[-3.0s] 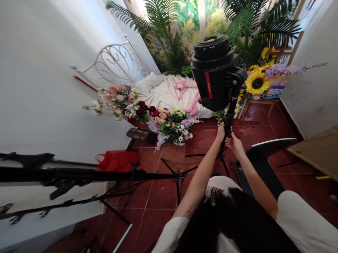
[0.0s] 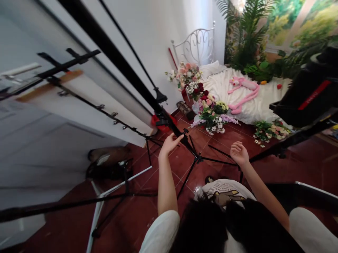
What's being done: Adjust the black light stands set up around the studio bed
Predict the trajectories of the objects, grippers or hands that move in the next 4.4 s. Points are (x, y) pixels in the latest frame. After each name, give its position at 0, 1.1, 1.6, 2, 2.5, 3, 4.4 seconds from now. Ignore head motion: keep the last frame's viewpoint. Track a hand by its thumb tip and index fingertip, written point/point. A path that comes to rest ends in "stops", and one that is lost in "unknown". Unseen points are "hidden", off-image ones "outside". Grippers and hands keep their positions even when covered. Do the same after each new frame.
black light stand with dome reflector: (170, 123) (174, 118) (174, 118) (173, 116) (173, 115) (172, 117) (176, 117)
left hand: (184, 136)/(181, 135) (172, 129)/(183, 131) stops

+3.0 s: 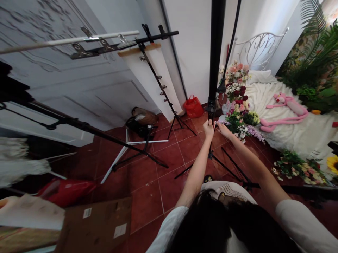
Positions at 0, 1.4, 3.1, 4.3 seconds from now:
black light stand with dome reflector: (212, 109) (214, 111) (214, 113) (213, 117)
left hand: (209, 119)/(214, 125) (210, 119)/(214, 126) (216, 129)/(213, 127) (215, 129)/(213, 129)

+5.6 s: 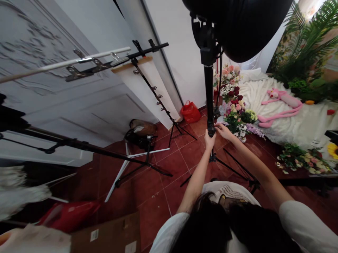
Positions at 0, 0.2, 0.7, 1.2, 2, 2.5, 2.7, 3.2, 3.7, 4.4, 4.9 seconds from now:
black light stand with red-striped LED lamp: (304, 182) (304, 182) (304, 182) (304, 182) (304, 182) (304, 182) (304, 182) (304, 182) (304, 182) (304, 182) (324, 175)
black light stand with dome reflector: (210, 119) (211, 119) (212, 120) (212, 121) (211, 121) (210, 121) (211, 121) (211, 122) (210, 126) (206, 127) (206, 127)
left hand: (216, 131)/(213, 130) (217, 131)/(213, 130) (217, 131)/(213, 131) (217, 130)/(213, 131) (216, 131)/(213, 131) (217, 131)/(213, 129) (217, 131)/(213, 129) (216, 131)/(212, 130) (215, 140)/(209, 136) (278, 153)/(280, 154) (337, 166)/(337, 185)
right hand: (214, 127)/(214, 127) (214, 128)/(216, 126) (215, 126)/(218, 127) (219, 124)/(220, 127) (213, 124)/(218, 123) (214, 123)/(215, 125) (217, 120)/(217, 125) (212, 120)/(218, 126) (228, 137)/(230, 137) (295, 185)/(293, 185) (299, 200)/(298, 199)

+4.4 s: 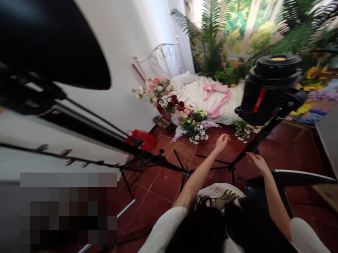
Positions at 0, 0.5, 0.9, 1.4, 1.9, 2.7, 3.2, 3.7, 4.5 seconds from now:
black light stand with red-striped LED lamp: (261, 136) (259, 133) (260, 133) (260, 132) (258, 130) (258, 127) (257, 127) (260, 126) (268, 116)
left hand: (227, 137)/(229, 137) (256, 128)/(262, 140) (257, 130)/(262, 139) (256, 129)/(262, 139) (255, 128)/(262, 139) (252, 127)/(260, 139) (252, 129)/(258, 135) (251, 129)/(258, 131) (262, 136)/(261, 141)
right hand: (248, 154)/(247, 154) (255, 162)/(254, 162) (254, 149)/(248, 153) (254, 147)/(255, 151) (257, 148)/(260, 158) (266, 149)/(270, 157) (255, 128)/(261, 126) (253, 126)/(261, 127) (264, 113)/(271, 107)

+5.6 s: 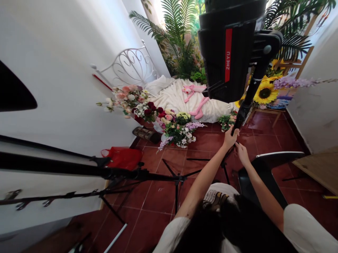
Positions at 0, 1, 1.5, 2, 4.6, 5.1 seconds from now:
black light stand with red-striped LED lamp: (243, 112) (242, 114) (243, 112) (243, 113) (224, 146) (224, 146)
black light stand with dome reflector: (129, 174) (129, 174) (129, 174) (129, 174) (113, 167) (111, 167)
left hand: (238, 128)/(237, 133) (238, 128)/(237, 133) (237, 128)/(238, 133) (237, 129)/(237, 134) (126, 172)/(140, 164) (126, 177)/(136, 168)

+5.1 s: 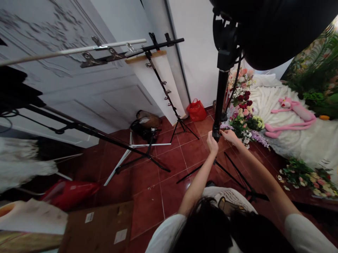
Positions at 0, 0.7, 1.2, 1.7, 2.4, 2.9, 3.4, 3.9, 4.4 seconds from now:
black light stand with dome reflector: (217, 123) (217, 123) (216, 124) (217, 125) (217, 123) (217, 121) (218, 112) (218, 113) (218, 115)
right hand: (217, 130)/(224, 137) (219, 130)/(220, 135) (221, 134)/(219, 132) (224, 135)/(224, 137) (212, 138)/(215, 123) (207, 125)/(212, 124) (205, 111)/(210, 106) (208, 119)/(214, 108) (222, 138)/(221, 134)

